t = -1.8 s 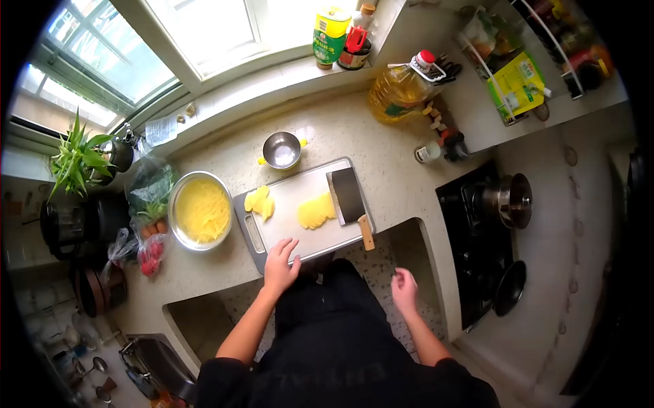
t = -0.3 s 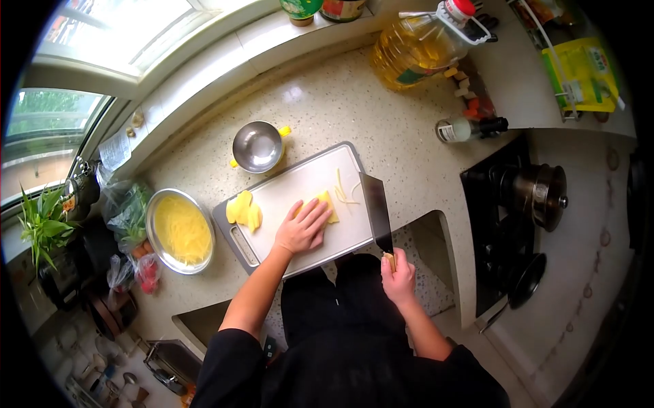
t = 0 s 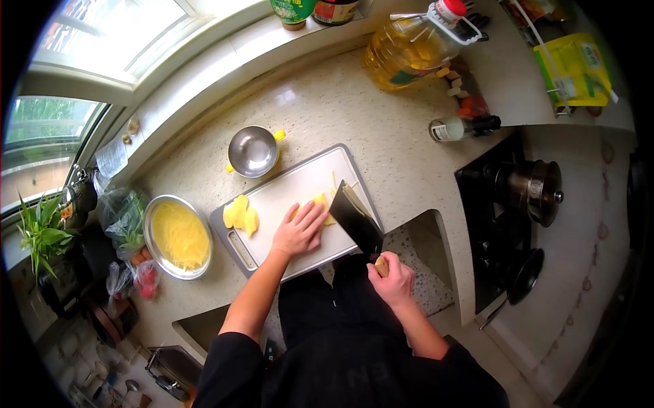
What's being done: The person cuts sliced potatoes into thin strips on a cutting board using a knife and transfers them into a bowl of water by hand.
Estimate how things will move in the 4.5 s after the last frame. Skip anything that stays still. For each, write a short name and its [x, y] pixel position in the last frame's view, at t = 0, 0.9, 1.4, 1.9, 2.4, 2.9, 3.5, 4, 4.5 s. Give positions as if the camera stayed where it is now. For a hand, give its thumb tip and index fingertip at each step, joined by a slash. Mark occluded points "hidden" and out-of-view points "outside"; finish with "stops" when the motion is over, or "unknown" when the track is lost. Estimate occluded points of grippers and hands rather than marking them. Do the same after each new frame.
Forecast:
cleaver with wooden handle: [358, 224] [406, 224] [408, 237] [410, 235] [309, 225] [167, 225] [148, 223] [147, 252] [169, 248]
small bunch of thin potato strips: [334, 185] [345, 196] [348, 195] [340, 194] [192, 281] [156, 297] [145, 284] hidden hidden
left hand: [317, 231]/[324, 213] [333, 205]/[339, 193] [333, 197]/[332, 195] [326, 199]/[324, 199] [206, 269]/[207, 268] [178, 286]/[181, 285] [161, 273]/[166, 268] [138, 259]/[151, 244] [133, 256]/[144, 247]
right hand: [370, 265]/[383, 255] [396, 264]/[407, 263] [396, 275]/[406, 273] [398, 274]/[407, 272] [324, 274]/[336, 269] [180, 279]/[186, 265] [167, 261]/[173, 249] [188, 256]/[182, 286] [211, 256]/[204, 282]

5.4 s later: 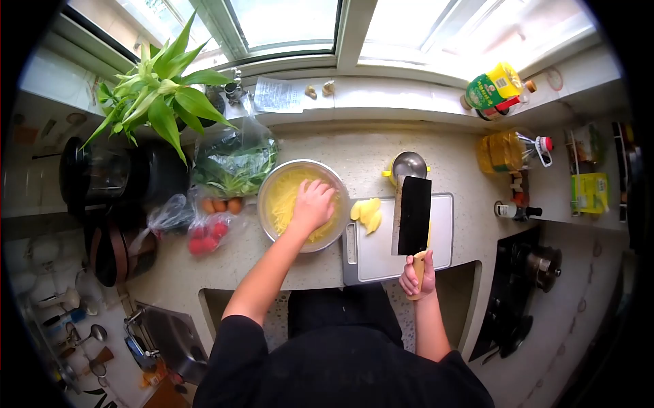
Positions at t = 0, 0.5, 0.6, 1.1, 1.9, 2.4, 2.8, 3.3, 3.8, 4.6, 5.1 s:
cleaver with wooden handle: [413, 222] [425, 236] [433, 237] [444, 250] [433, 248] stops
left hand: [331, 202]/[333, 190] [331, 216]/[332, 198] [347, 226]/[349, 206] [414, 252]/[426, 239] [419, 245]/[431, 234] stops
right hand: [432, 250]/[408, 261] [442, 264]/[416, 274] [445, 269]/[420, 275] [444, 279]/[439, 288] [438, 274]/[436, 278] stops

